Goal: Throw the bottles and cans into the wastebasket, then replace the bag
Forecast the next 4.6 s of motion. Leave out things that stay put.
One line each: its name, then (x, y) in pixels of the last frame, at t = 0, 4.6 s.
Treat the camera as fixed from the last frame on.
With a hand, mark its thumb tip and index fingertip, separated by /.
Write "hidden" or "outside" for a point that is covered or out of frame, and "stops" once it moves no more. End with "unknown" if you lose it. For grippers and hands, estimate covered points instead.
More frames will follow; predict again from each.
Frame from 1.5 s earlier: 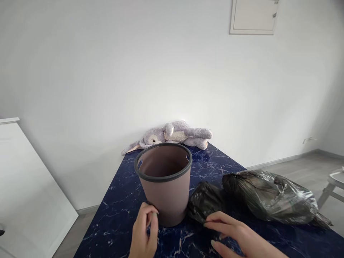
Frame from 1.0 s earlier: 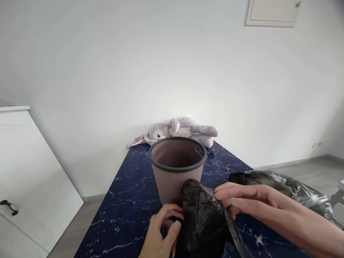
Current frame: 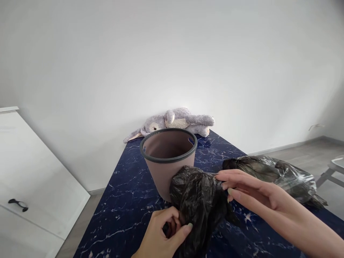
mauve plastic wastebasket: (168, 162) outside
right hand: (227, 191)/(216, 178) outside

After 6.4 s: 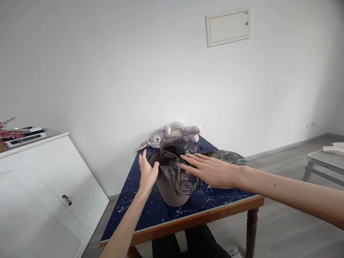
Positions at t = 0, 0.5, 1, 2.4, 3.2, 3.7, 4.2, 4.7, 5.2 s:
mauve plastic wastebasket: (171, 183) (173, 189) (173, 189) (176, 183) (179, 169) (197, 150) stops
empty black bin liner: (179, 166) (176, 168) (171, 171) (176, 166) (174, 156) (196, 138) (199, 137) stops
left hand: (158, 160)/(150, 148) (158, 163)/(162, 169) (144, 178)/(146, 183) unknown
right hand: (202, 174)/(178, 166) (203, 175)/(178, 166) (197, 177)/(199, 184) (183, 143)/(185, 141) (174, 158)/(176, 156) (193, 139)/(195, 134) (189, 193)/(185, 182) (191, 196)/(190, 185) (190, 196)/(190, 186)

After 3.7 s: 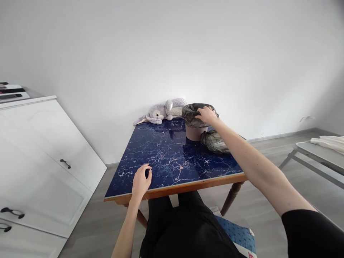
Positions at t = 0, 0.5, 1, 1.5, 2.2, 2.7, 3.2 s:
right hand: (195, 115)/(197, 111) (186, 164)/(182, 155) (186, 167)/(186, 158) (185, 167)/(185, 159) (185, 166)/(186, 158) (190, 163)/(190, 157) (193, 160)/(193, 159)

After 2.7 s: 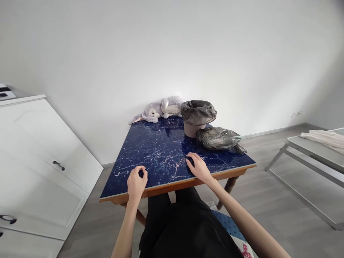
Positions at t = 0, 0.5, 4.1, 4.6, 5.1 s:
black bag of cans and bottles: (219, 138) (219, 138) (199, 146) (196, 147) (176, 139)
right hand: (186, 161)/(186, 155) (189, 159)/(189, 158) (211, 146)/(210, 145) (208, 148)/(206, 148) (188, 156)/(183, 148)

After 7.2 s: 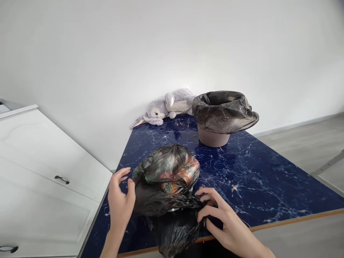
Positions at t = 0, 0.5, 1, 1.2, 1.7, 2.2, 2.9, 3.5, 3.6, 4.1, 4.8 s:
black bag of cans and bottles: (167, 186) (166, 185) (167, 179) (167, 177) (168, 179) (170, 179) (170, 181) (167, 185) (168, 186) (167, 186) (168, 182)
orange soda can: hidden hidden hidden hidden hidden hidden (161, 187) (123, 202) (114, 193) (117, 182) (116, 181)
left hand: (132, 179)/(131, 172) (162, 213)/(166, 214) (175, 204)/(157, 182) (180, 197)/(156, 176) (170, 205)/(154, 191) (171, 207)/(172, 185) (153, 199)/(167, 190) (116, 204)/(120, 188) (108, 192)/(110, 185) (117, 176)/(113, 178) (169, 209)/(177, 195)
right hand: (207, 217)/(200, 225) (206, 218)/(198, 222) (205, 218)/(195, 220) (204, 218)/(195, 219) (206, 216)/(198, 224) (210, 221)/(201, 231) (211, 219)/(201, 226) (210, 216)/(201, 222) (210, 215)/(201, 221) (208, 212)/(200, 220) (209, 214)/(201, 218)

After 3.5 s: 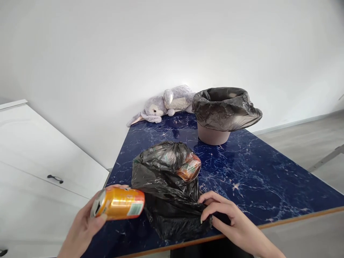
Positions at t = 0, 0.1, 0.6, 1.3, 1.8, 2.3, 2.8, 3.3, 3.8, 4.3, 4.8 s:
black bag of cans and bottles: (167, 185) (167, 185) (167, 186) (168, 181) (171, 178) (173, 176) (167, 183) stops
orange soda can: (119, 204) (110, 194) (113, 182) stops
orange soda can: (189, 168) (189, 168) (189, 168) (189, 168) (189, 168) (179, 176) (169, 184) (132, 198) (92, 213) (98, 205) (98, 205)
left hand: (112, 206)/(116, 188) (103, 193)/(106, 185) (114, 176)/(109, 178) (169, 210)/(176, 195) (182, 193)/(188, 180) unknown
right hand: (212, 216)/(203, 223) (211, 216)/(202, 222) (210, 213)/(201, 221) (211, 215)/(203, 219) (212, 218)/(202, 221) (211, 218)/(201, 219) (208, 213)/(201, 219) (207, 211)/(200, 217) (207, 211)/(200, 216) (207, 210)/(200, 217) (208, 211)/(202, 218)

